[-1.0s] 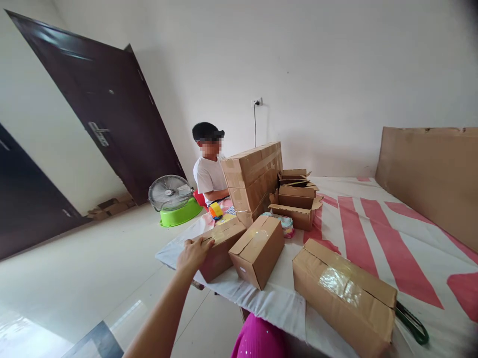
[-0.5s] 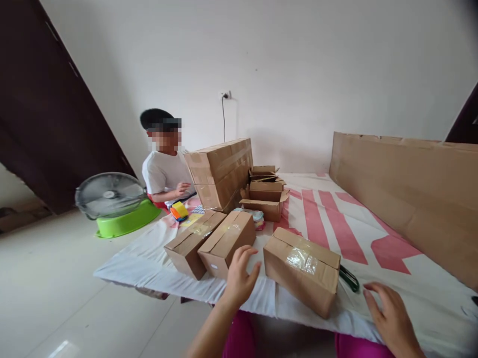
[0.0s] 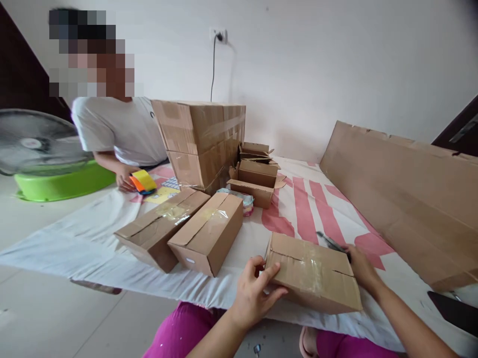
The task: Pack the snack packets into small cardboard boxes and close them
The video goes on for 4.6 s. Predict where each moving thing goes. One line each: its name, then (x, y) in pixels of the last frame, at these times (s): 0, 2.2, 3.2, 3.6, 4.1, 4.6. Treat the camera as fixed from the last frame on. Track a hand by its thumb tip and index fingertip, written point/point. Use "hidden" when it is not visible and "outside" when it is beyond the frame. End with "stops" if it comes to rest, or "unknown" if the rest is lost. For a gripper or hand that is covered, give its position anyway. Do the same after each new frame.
small cardboard box: (312, 274) (323, 287) (324, 283) (323, 281) (322, 275) (320, 274)
green utility knife: (334, 245) hidden hidden hidden (368, 299) (368, 299)
small white label sticker: hidden (265, 276) (273, 275) (273, 275) (271, 266) (272, 262)
left hand: (284, 287)/(279, 265) (259, 265)/(264, 261) (275, 287)/(272, 272) (276, 286)/(273, 271) (269, 274)/(275, 268) (272, 267)/(273, 257)
right hand: (342, 255)/(342, 249) (369, 288)/(370, 280) (345, 313)/(354, 307) (341, 313)/(350, 307) (336, 310)/(346, 309) (335, 310)/(345, 310)

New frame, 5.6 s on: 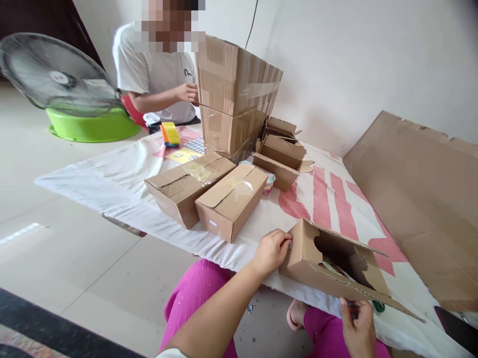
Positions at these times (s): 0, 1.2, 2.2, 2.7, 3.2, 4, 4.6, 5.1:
small cardboard box: (336, 265) (330, 259) (330, 259) (330, 259) (338, 268) (331, 261) stops
white snack packets: (336, 271) (336, 271) (336, 271) (336, 271) (336, 271) (336, 271) (332, 259) (324, 252)
small white label sticker: hidden (284, 281) (445, 350) (445, 348) (465, 356) outside outside hidden
left hand: (287, 240)/(292, 242) (275, 277)/(277, 279) unknown
right hand: (342, 298)/(349, 300) (337, 332)/(329, 319) (438, 333)/(440, 344) (449, 346)/(449, 355) (464, 347)/(469, 356) (358, 269)/(356, 246) (365, 279)/(342, 261) (346, 265)/(337, 257)

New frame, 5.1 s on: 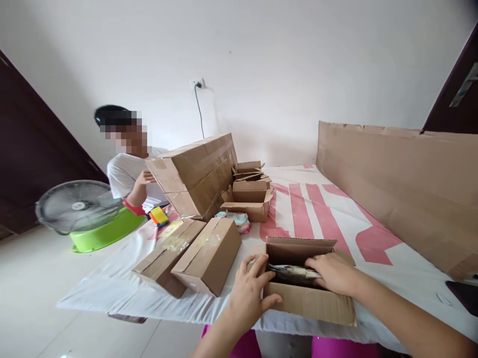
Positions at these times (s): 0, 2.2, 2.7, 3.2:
small cardboard box: (305, 279) (267, 245) (267, 245) (265, 238)
white snack packets: (293, 271) (277, 286) (282, 288) (273, 288)
left hand: (282, 301)/(275, 279) (249, 295)/(245, 285) (267, 267)/(271, 243) (236, 253)/(242, 239)
right hand: (317, 276)/(309, 270) (295, 295)/(298, 278) (296, 300)/(296, 284) (298, 303)/(295, 285)

